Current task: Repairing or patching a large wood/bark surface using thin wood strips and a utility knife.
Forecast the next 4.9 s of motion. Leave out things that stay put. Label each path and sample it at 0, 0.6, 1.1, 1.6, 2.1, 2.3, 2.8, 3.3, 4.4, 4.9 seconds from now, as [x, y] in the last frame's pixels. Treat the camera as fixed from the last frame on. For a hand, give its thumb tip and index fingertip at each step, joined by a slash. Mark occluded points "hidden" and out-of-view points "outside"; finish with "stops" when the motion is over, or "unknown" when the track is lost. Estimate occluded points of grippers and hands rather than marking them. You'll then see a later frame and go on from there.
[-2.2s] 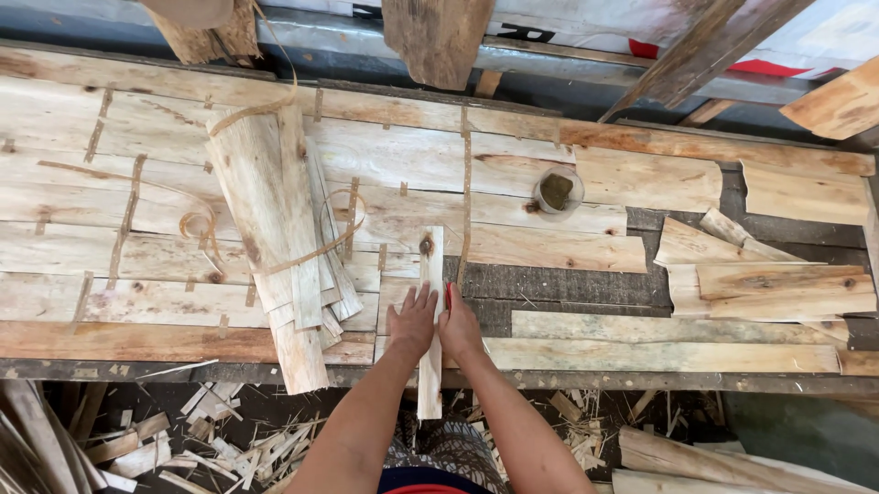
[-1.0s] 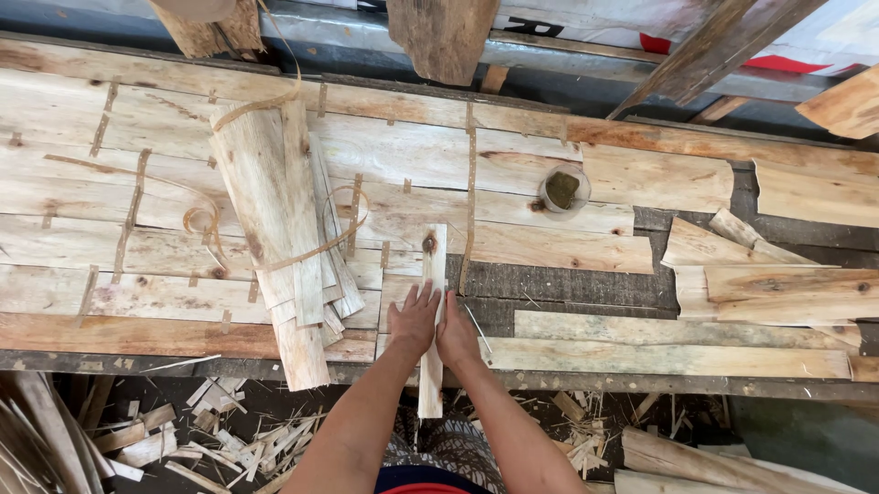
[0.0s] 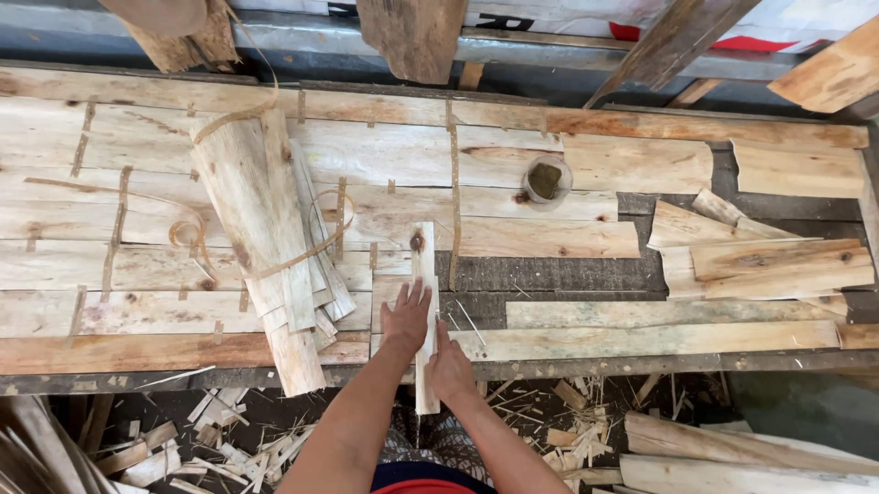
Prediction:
red utility knife: [437, 339] [477, 314] [485, 319] [485, 319] [485, 319] [483, 315] [472, 303] [446, 291] [442, 315] [447, 332]
right hand: [436, 357]/[445, 320] [471, 323]/[484, 296] [443, 304]/[447, 289] [435, 297]/[442, 292] [439, 296]/[445, 294] [460, 301]/[466, 294] [472, 310]/[474, 288] [445, 296]/[448, 279] [440, 327]/[446, 307] [446, 345]/[454, 322]

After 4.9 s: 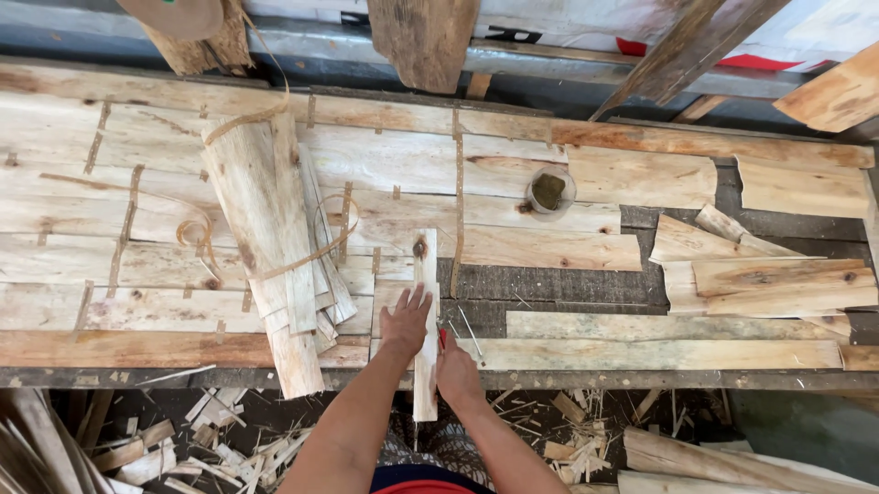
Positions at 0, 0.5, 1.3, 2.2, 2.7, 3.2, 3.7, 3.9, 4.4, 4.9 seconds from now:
red utility knife: [444, 340] [484, 313] [493, 321] stops
left hand: [415, 324]/[430, 294] [425, 332]/[431, 291] [427, 329]/[429, 290] [429, 330]/[431, 291] [430, 329]/[432, 291] [422, 325]/[432, 291] [425, 328]/[430, 291] [424, 328]/[429, 291] [428, 333]/[433, 292] [433, 339]/[437, 308]
right hand: [442, 354]/[451, 330] [480, 322]/[488, 306] [440, 293]/[447, 296] [441, 283]/[450, 278] [442, 283]/[448, 284] [444, 282]/[448, 286] [454, 304]/[449, 298] [446, 322]/[445, 312] [452, 350]/[454, 353] [448, 334]/[453, 329]

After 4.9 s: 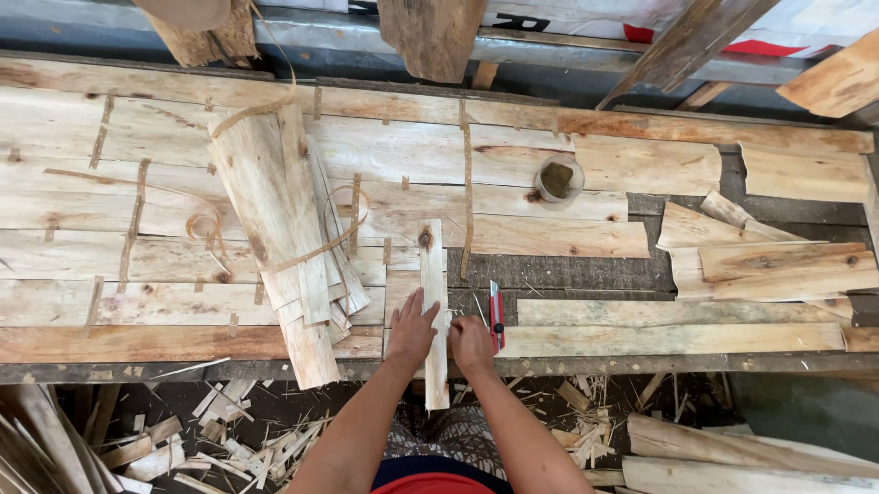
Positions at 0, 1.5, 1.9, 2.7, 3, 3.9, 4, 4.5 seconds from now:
red utility knife: [496, 317] [458, 324] [457, 322] [454, 330] [449, 334] [448, 337] [447, 337] [455, 329]
right hand: [449, 328]/[454, 323] [445, 336]/[458, 329] [448, 335]/[460, 330] [452, 343]/[462, 316] [446, 345]/[458, 313] [446, 351]/[456, 321] [447, 351]/[456, 324] [454, 337]/[463, 313]

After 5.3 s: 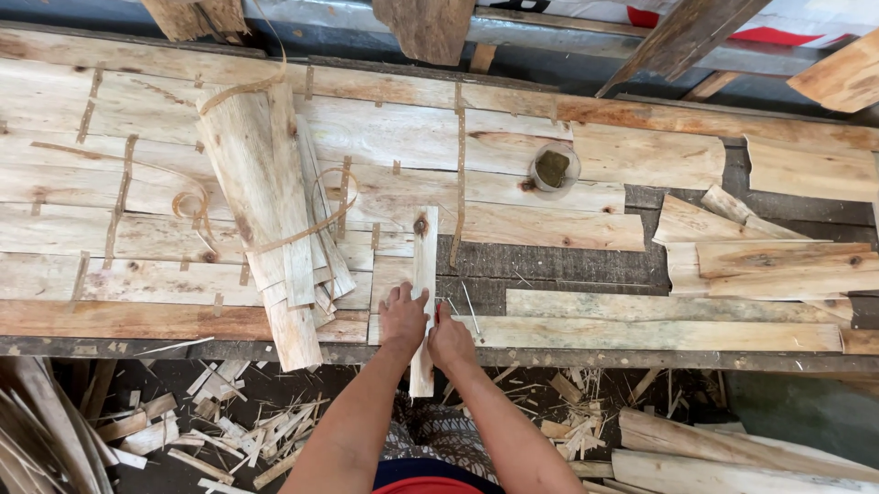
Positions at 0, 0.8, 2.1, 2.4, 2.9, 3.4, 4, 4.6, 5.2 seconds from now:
red utility knife: [438, 318] [438, 328] [509, 309] [509, 309] [509, 309] [509, 309] [509, 309] [502, 301] [447, 296]
left hand: [427, 318]/[426, 291] [426, 320]/[426, 292] [417, 310]/[416, 284] [418, 311]/[417, 285] [419, 310]/[418, 284] [409, 318]/[426, 290] stops
right hand: [435, 329]/[447, 304] [437, 329]/[443, 323] [434, 311]/[443, 299] [435, 307]/[448, 298] [443, 307]/[454, 299] [450, 298]/[454, 292] [438, 295]/[443, 295] [498, 310]/[514, 289] [447, 306]/[455, 286]

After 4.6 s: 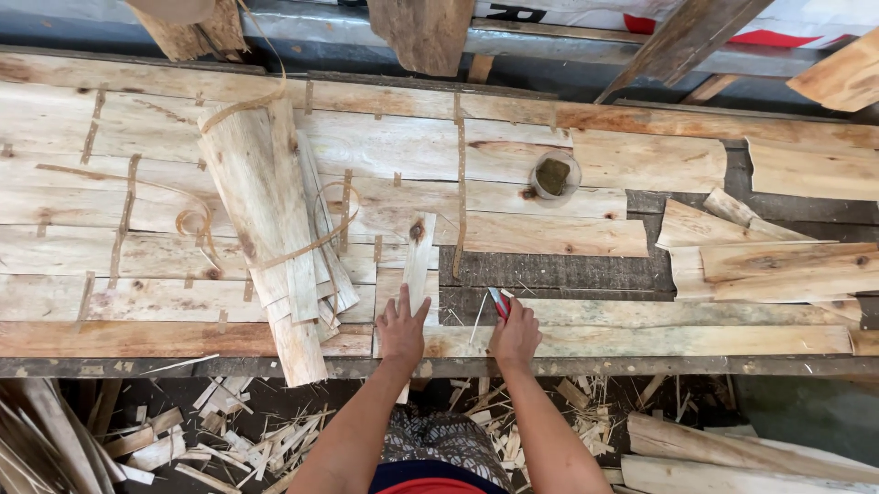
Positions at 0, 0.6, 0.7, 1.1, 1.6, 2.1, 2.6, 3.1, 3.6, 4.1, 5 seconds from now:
red utility knife: [503, 310] [447, 307] [447, 309] [445, 308] [443, 332] [448, 304] [461, 316] [480, 299] stops
right hand: [500, 319]/[514, 298] [447, 317]/[455, 296] [445, 320]/[458, 297] [443, 321]/[456, 297] [444, 353]/[455, 318] [446, 314]/[455, 292] [462, 327]/[463, 319] [449, 294]/[451, 285] [444, 290]/[445, 289] [508, 293]/[509, 280] [485, 315]/[495, 296]

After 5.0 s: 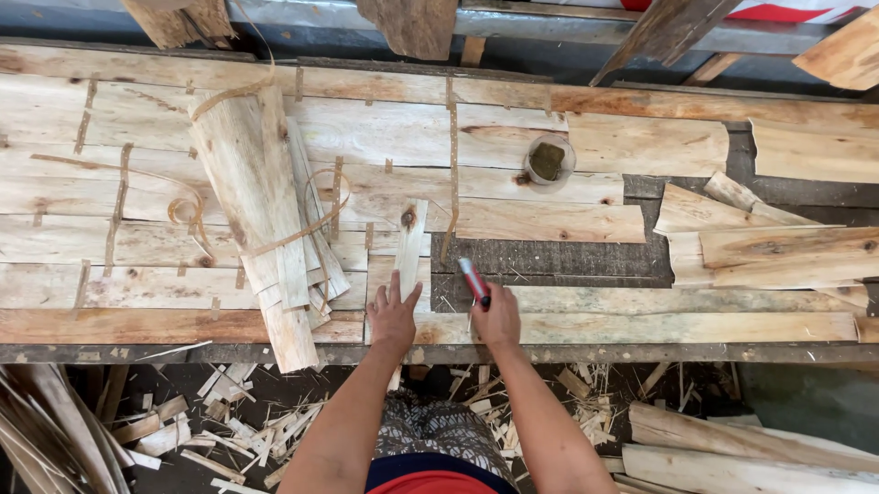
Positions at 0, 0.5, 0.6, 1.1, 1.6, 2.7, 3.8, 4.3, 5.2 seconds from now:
red utility knife: [475, 284] [522, 288] [522, 288] [522, 288] [522, 288] [522, 288] [523, 283] [450, 298] [427, 303]
narrow pale wood strip with a dark knot: [404, 294] [402, 293] [404, 294] [401, 295] [386, 298] [352, 291] stops
left hand: [400, 318]/[418, 284] [400, 318]/[417, 286] [400, 318]/[417, 289] [403, 312]/[413, 301] [398, 321]/[398, 299] [402, 342]/[405, 306] [402, 341]/[410, 311] [399, 333]/[380, 311] [387, 335]/[386, 316]
right hand: [478, 305]/[488, 285] [462, 344]/[478, 337] [466, 337]/[472, 335] [458, 332]/[463, 332] [462, 314]/[460, 308] [451, 304]/[450, 293] [511, 301]/[532, 277] [454, 316]/[459, 297] [430, 310]/[430, 293]

